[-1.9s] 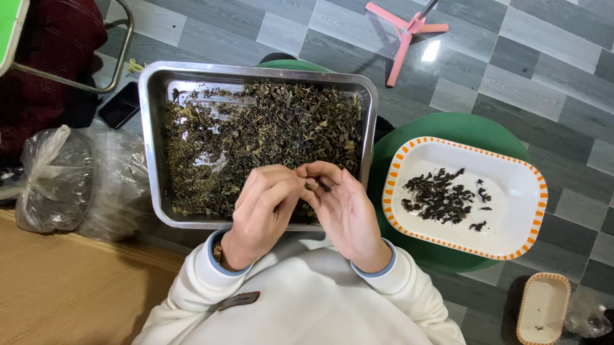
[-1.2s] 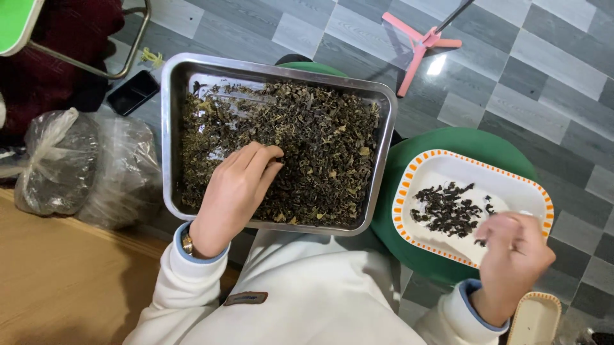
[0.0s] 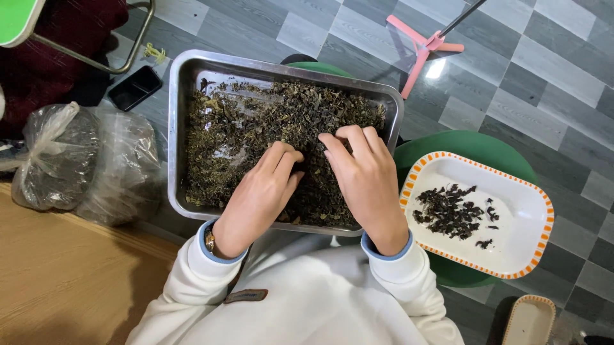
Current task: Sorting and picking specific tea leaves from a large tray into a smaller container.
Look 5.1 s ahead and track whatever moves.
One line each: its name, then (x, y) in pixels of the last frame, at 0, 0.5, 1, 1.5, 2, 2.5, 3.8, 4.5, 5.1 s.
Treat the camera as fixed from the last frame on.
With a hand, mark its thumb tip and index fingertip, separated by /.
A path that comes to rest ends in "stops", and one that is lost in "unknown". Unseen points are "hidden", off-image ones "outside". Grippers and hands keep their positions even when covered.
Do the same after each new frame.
small dark tea leaf piece: hidden hidden hidden hidden hidden hidden (316, 183) (329, 178) (346, 179)
left hand: (300, 173)/(302, 159) (300, 168)/(303, 158) (302, 168)/(306, 159) (302, 167)/(308, 159) (298, 167)/(305, 162) (304, 168)/(309, 167) (313, 182)/(312, 183) (305, 172)/(310, 173) (337, 191)/(347, 186)
right hand: (325, 147)/(322, 137) (327, 158)/(328, 153) (341, 170)/(342, 163) (309, 179)/(314, 167) (307, 173)/(311, 165) (310, 173)/(314, 170) (320, 190)/(318, 177) (343, 171)/(315, 160) (376, 164)/(322, 150)

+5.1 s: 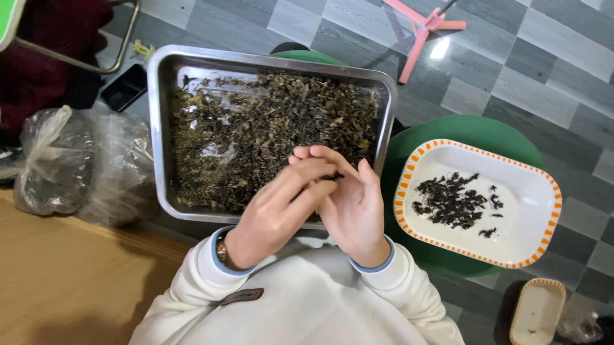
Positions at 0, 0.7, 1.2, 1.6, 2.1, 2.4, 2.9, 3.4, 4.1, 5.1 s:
left hand: (324, 190)/(335, 184) (328, 171)/(325, 167) (318, 172)/(318, 172) (319, 175)/(316, 174) (279, 167)/(281, 168) (268, 168)/(269, 167) (298, 153)/(300, 143) (302, 152)/(316, 139) (293, 157)/(314, 141) (332, 226)/(345, 213)
right hand: (367, 159)/(311, 147) (360, 164)/(301, 139) (348, 173)/(298, 141) (348, 170)/(297, 142) (420, 176)/(401, 186) (490, 209)/(473, 223) (470, 214)/(465, 208) (448, 217)/(452, 205) (442, 219)/(446, 208) (361, 211)/(330, 199)

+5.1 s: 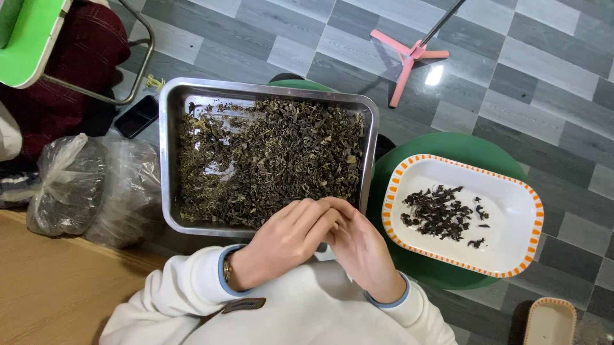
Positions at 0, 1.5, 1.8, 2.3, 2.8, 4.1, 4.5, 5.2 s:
left hand: (324, 226)/(335, 213) (291, 155)/(295, 149) (306, 188)/(307, 183) (325, 230)/(331, 216) (319, 202)/(320, 198) (286, 145)/(287, 142) (285, 153)/(285, 149) (287, 184)/(291, 184)
right hand: (354, 213)/(324, 202) (424, 211)/(424, 211) (364, 229)/(354, 212) (333, 223)/(325, 222) (366, 225)/(367, 225) (344, 159)/(346, 150) (344, 157)/(345, 155) (337, 158)/(338, 156)

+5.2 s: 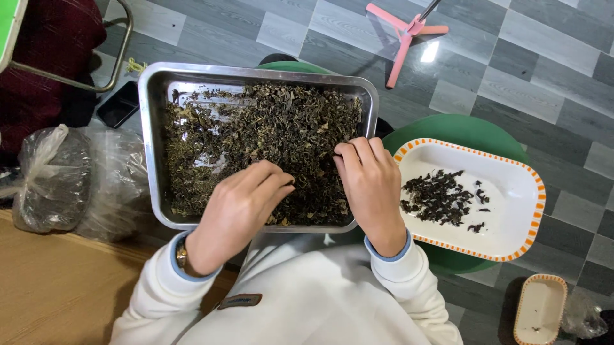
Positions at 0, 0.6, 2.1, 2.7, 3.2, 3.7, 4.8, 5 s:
white dish with orange-striped rim: (464, 199) (464, 199) (448, 198) (455, 208) (452, 204) (442, 201) (446, 185) (443, 175)
round green stool: (451, 194) (451, 194) (448, 190) (452, 193) (452, 192) (445, 192) (453, 179) (452, 174)
left hand: (286, 182)/(289, 182) (316, 200)/(315, 198) (380, 232)/(393, 209) (373, 232)/(407, 209) (380, 241)/(399, 205) (377, 263)/(370, 195) (384, 253)/(375, 194) (392, 244)/(365, 177)
right hand: (336, 153)/(337, 152) (332, 179)/(330, 182) (483, 149)/(484, 131) (499, 161)/(499, 144) (497, 156)/(495, 142) (489, 162)/(486, 146) (505, 153)/(499, 136) (501, 163)/(499, 148)

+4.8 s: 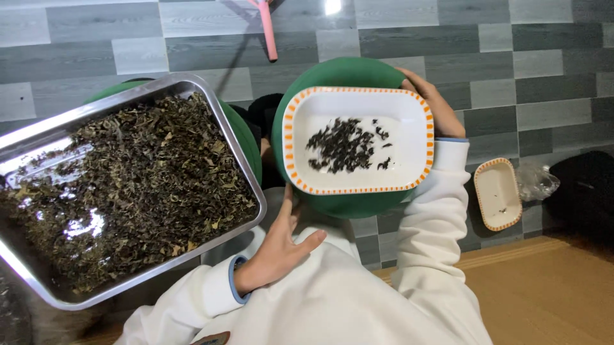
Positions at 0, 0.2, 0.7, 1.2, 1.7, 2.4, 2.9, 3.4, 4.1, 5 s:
white dish with orange-striped rim: (358, 141) (348, 134) (362, 153) (371, 146) (381, 149) (362, 137) (362, 135) (371, 135) (375, 153) (375, 153)
round green stool: (349, 137) (340, 135) (357, 151) (363, 151) (367, 153) (355, 147) stops
left hand: (323, 235)/(295, 182) (322, 225)/(277, 171) (325, 222)/(283, 167) (321, 220)/(289, 172) (334, 225)/(298, 174) (320, 203)/(278, 158) (315, 213)/(281, 176) (300, 273)/(310, 233) (192, 224)/(175, 218) (167, 153)/(165, 139)
right hand: (403, 83)/(394, 68) (401, 95)/(397, 81) (411, 142)/(418, 120) (421, 156)/(439, 133) (431, 113)/(422, 101) (419, 140)/(427, 120) (441, 136)/(445, 119) (420, 128)/(407, 103) (429, 121)/(431, 85) (214, 166)/(207, 159)

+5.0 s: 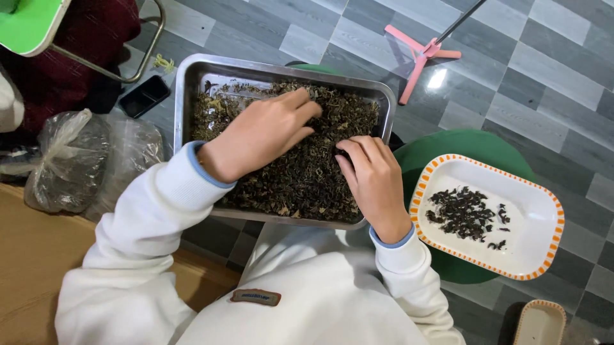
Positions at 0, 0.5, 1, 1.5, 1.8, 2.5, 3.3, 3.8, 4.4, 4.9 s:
left hand: (308, 123)/(311, 112) (313, 119)/(313, 112) (294, 136)/(298, 132) (307, 162)/(309, 158) (309, 166)/(313, 162) (294, 204)/(295, 199) (309, 187)/(315, 177) (278, 112)/(281, 97) (285, 111)/(285, 101) (292, 156)/(291, 147)
right hand: (337, 153)/(338, 146) (340, 152)/(342, 152) (336, 152)/(337, 146) (339, 163)/(340, 158) (407, 196)/(409, 191) (478, 237)/(487, 231) (381, 227)/(386, 225) (463, 236)/(472, 230) (443, 230)/(450, 222) (379, 212)/(388, 200)

